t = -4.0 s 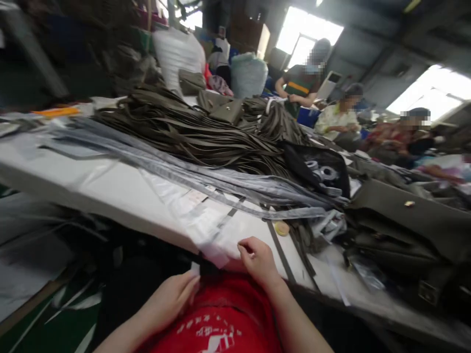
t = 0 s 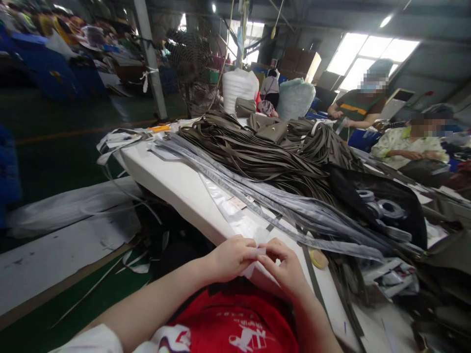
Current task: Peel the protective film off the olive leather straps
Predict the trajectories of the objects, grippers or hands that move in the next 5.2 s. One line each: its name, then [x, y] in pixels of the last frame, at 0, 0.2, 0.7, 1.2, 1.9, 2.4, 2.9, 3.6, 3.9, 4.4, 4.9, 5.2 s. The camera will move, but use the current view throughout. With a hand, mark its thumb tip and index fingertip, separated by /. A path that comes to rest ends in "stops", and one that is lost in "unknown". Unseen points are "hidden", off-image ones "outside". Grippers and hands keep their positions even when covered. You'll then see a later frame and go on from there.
translucent plastic film sleeve: [256, 257] [257, 258] [260, 251] [258, 249] hidden hidden [239, 234] [207, 186] [213, 201] [264, 266] [270, 269] [268, 272]
olive leather straps: hidden hidden hidden hidden [258, 176] [269, 171] [277, 185] [285, 235] [321, 187] [256, 217] [292, 216] [306, 223]
left hand: [256, 259]/[259, 264] [256, 258]/[257, 268] [260, 257]/[259, 268] [259, 259]/[254, 272] unknown
right hand: [259, 257]/[257, 253] [262, 252]/[259, 252] [259, 251]/[260, 252] [265, 237]/[260, 237] [274, 177]/[274, 172] [281, 174]/[283, 172] [288, 198]/[288, 198] [331, 326]/[326, 339] [367, 231]/[355, 259] [306, 217]/[301, 211] [285, 249]/[279, 245] [287, 252]/[277, 251]

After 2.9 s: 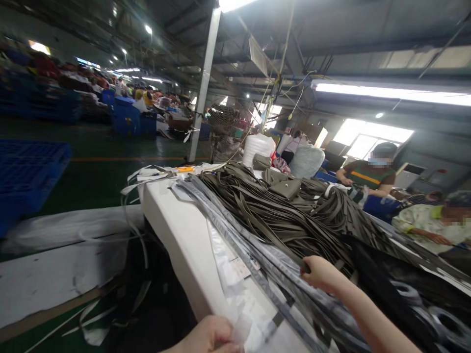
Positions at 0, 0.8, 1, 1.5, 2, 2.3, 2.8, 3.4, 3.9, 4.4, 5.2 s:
translucent plastic film sleeve: [241, 330] [217, 249] [218, 270] outside outside outside outside outside outside outside outside
olive leather straps: [291, 255] outside [355, 294] [266, 308] [313, 313] [334, 334] outside outside outside outside outside
left hand: [246, 348]/outside [223, 200]/[228, 201] [229, 223]/[233, 225] outside outside outside outside outside outside outside outside
right hand: [304, 276]/[305, 278] outside outside [336, 330]/[328, 316] outside outside outside outside outside outside outside/[319, 352]

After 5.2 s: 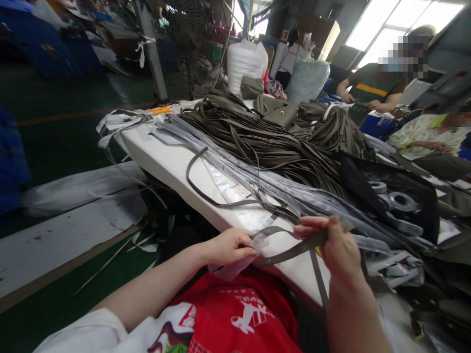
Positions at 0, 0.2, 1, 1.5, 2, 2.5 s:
translucent plastic film sleeve: [239, 263] [259, 245] [256, 257] [234, 278] [227, 281] [230, 307]
olive leather straps: [302, 245] [325, 237] [326, 253] [311, 251] [303, 256] [282, 274]
left hand: [260, 255]/[252, 263] [259, 257]/[251, 265] [263, 268]/[260, 272] [256, 278]/[256, 293] [258, 273]/[253, 297] [258, 276]/[262, 322]
right hand: [331, 218]/[302, 224] [428, 228]/[360, 212] [426, 240]/[356, 223] [383, 231]/[335, 221] [364, 234]/[322, 226] [300, 242]/[280, 246]

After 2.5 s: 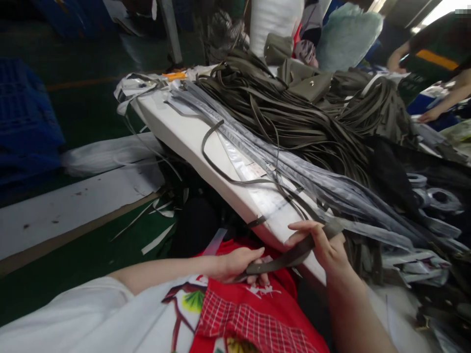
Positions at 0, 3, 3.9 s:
translucent plastic film sleeve: [239, 275] [204, 217] [233, 238]
olive leather straps: [294, 255] [231, 182] [281, 197]
left hand: [268, 252]/[268, 291] [223, 189]/[224, 199] [269, 196]/[264, 204]
right hand: [320, 228]/[296, 229] [216, 224]/[219, 225] [336, 293]/[321, 262]

